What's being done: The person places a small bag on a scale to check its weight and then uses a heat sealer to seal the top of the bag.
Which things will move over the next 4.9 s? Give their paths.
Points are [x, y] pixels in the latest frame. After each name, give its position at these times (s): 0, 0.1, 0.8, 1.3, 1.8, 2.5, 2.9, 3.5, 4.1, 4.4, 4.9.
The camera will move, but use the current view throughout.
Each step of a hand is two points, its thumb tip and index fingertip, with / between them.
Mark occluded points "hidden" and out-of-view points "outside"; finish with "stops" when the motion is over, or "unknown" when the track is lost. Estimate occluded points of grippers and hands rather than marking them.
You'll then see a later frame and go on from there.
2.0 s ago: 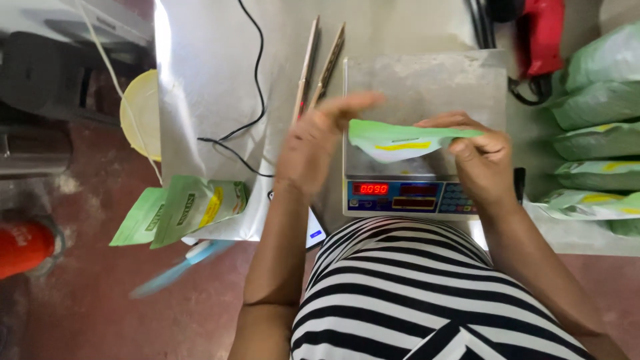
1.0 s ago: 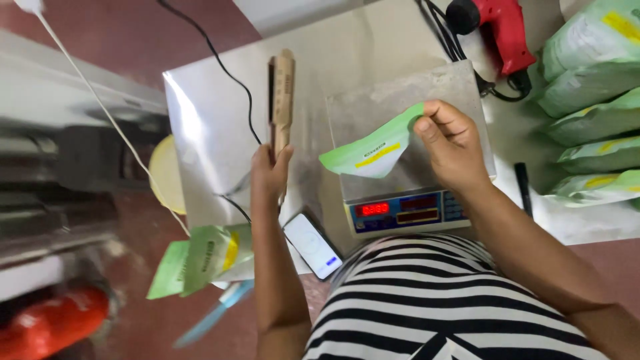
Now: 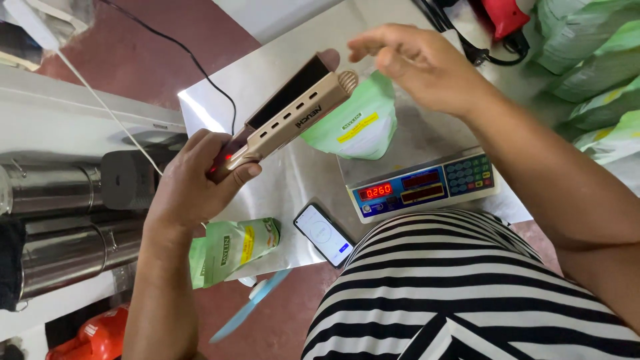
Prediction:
rose-gold hair straightener (heat sealer): [280, 118] [279, 116] [287, 119] [286, 119] [286, 120] [288, 118] [288, 118] [287, 118] [282, 106] [301, 97] [329, 98]
left hand: [257, 167]/[233, 156] [256, 165]/[230, 162] [264, 158]/[250, 155] [263, 157]/[249, 153] [264, 157]/[250, 151] [263, 157]/[250, 151] [263, 156]/[249, 147] [263, 156]/[244, 153] [257, 154]/[240, 137] [273, 146]/[256, 124] [301, 146]/[279, 130]
right hand: [378, 56]/[350, 45] [365, 56]/[343, 52] [345, 68]/[351, 76] [343, 64]/[350, 75] [343, 65]/[350, 77] [343, 64]/[351, 77] [344, 64]/[351, 74] [343, 63]/[349, 74] [347, 54]/[341, 53] unknown

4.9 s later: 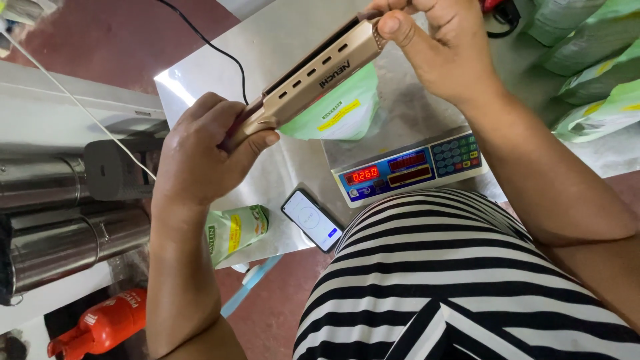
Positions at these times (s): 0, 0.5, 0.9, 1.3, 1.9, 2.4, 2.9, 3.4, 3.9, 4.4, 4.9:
rose-gold hair straightener (heat sealer): [300, 82] [297, 83] [296, 81] [297, 82] [299, 82] [252, 60] [264, 78] [297, 89] stops
left hand: [275, 135]/[251, 118] [276, 132]/[249, 131] [275, 131]/[251, 133] [276, 130]/[249, 134] [276, 131]/[250, 133] [239, 122]/[222, 114] [246, 139]/[224, 130] [272, 141]/[247, 132] [274, 136]/[245, 137] [275, 138]/[249, 143] [269, 135]/[231, 157]
right hand: [384, 17]/[371, 19] [372, 13]/[371, 21] [370, 8]/[379, 28] [372, 10]/[379, 18] [374, 9]/[383, 20] [376, 37]/[355, 30] [375, 28]/[350, 30] [381, 16]/[359, 29] [368, 17]/[361, 22] [368, 16]/[384, 33] [363, 13]/[364, 26]

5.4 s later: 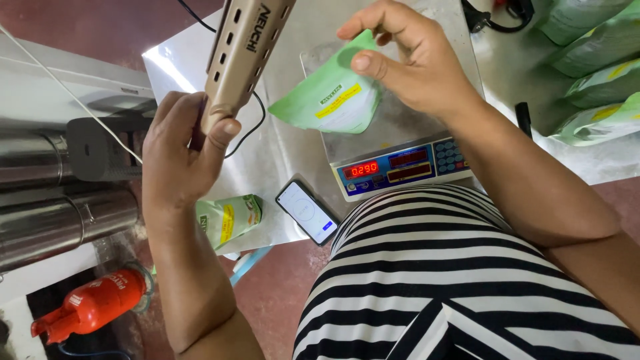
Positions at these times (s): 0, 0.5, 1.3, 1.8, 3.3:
green stand-up pouch with yellow label: [333, 95] [332, 96] [333, 90] [333, 90] [363, 101]
rose-gold hair straightener (heat sealer): [240, 62] [238, 72] [295, 62] [266, 61] [273, 99]
left hand: [232, 123]/[213, 112] [229, 131]/[209, 122] [272, 111]/[238, 112] [255, 116]/[229, 99] [278, 110]/[254, 107]
right hand: [354, 56]/[345, 33] [333, 53]/[341, 52] outside [398, 3]/[366, 5] [384, 70]/[386, 63]

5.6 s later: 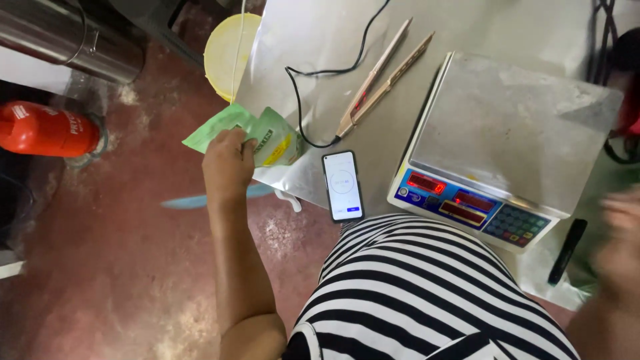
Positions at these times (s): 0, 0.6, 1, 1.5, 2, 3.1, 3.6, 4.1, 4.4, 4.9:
green stand-up pouch with yellow label: [270, 140] [380, 140] [502, 134] [523, 143] [511, 144] [529, 135] stops
rose-gold hair straightener (heat sealer): [380, 84] [380, 84] [380, 84] [380, 84] [380, 84] [403, 52] [512, 75] [524, 75] stops
left hand: [252, 144]/[240, 147] [372, 132]/[359, 145] [497, 120]/[512, 106] [500, 124]/[513, 112] [485, 123]/[492, 123] [376, 94]/[359, 90] [413, 97]/[437, 59] [417, 86]/[445, 52] stops
right hand: [590, 199]/[580, 202] [368, 224]/[405, 134] [537, 150]/[524, 153] [604, 134]/[583, 157] [587, 145]/[562, 147] outside outside outside outside outside

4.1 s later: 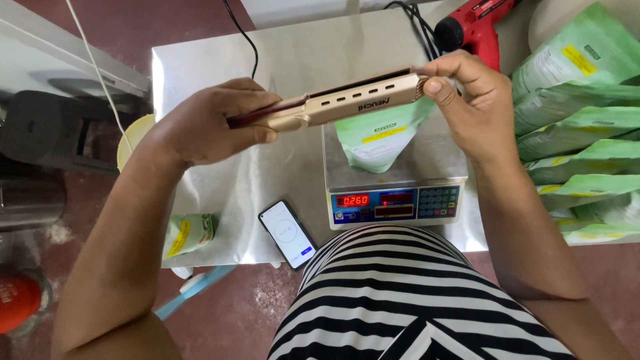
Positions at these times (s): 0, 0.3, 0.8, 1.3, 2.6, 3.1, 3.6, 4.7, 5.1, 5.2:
rose-gold hair straightener (heat sealer): [325, 106] [325, 107] [326, 106] [326, 108] [359, 97] [358, 97] [357, 96] [351, 100] stops
left hand: [271, 136]/[282, 101] [274, 135]/[285, 103] [274, 132]/[285, 104] [276, 135]/[286, 108] [306, 126]/[317, 105] [306, 126]/[314, 102] [308, 123]/[312, 113] [299, 128]/[306, 103] [303, 127]/[311, 111] [303, 128]/[309, 117]
right hand: [426, 79]/[421, 70] [426, 79]/[424, 76] [422, 78]/[425, 84] [421, 72]/[424, 88] [463, 67]/[457, 74] [459, 62]/[455, 76] [457, 59]/[454, 75] [451, 67]/[446, 75] [451, 64]/[448, 77] [450, 64]/[450, 80]

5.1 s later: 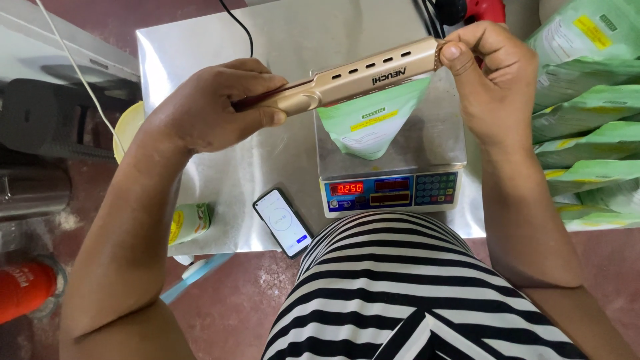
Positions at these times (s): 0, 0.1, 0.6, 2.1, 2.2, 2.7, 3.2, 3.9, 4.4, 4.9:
rose-gold hair straightener (heat sealer): [335, 82] [336, 83] [336, 86] [341, 76] [340, 75] [344, 83] [279, 47] [291, 94] [298, 97] [298, 95]
left hand: [283, 116]/[293, 97] [283, 118]/[290, 105] [284, 114]/[286, 119] [289, 111]/[297, 88] [290, 110]/[297, 88] [294, 112]/[289, 117] [251, 102]/[251, 91] [243, 143]/[246, 111] [253, 133]/[259, 107] [251, 131]/[258, 104]
right hand: [445, 42]/[442, 56] [444, 42]/[444, 59] [442, 40]/[444, 61] [447, 31]/[441, 39] [446, 30]/[443, 42] [443, 32]/[446, 49] [407, 65]/[403, 56] [431, 56]/[412, 35] [402, 48]/[395, 45] [397, 42]/[397, 51]

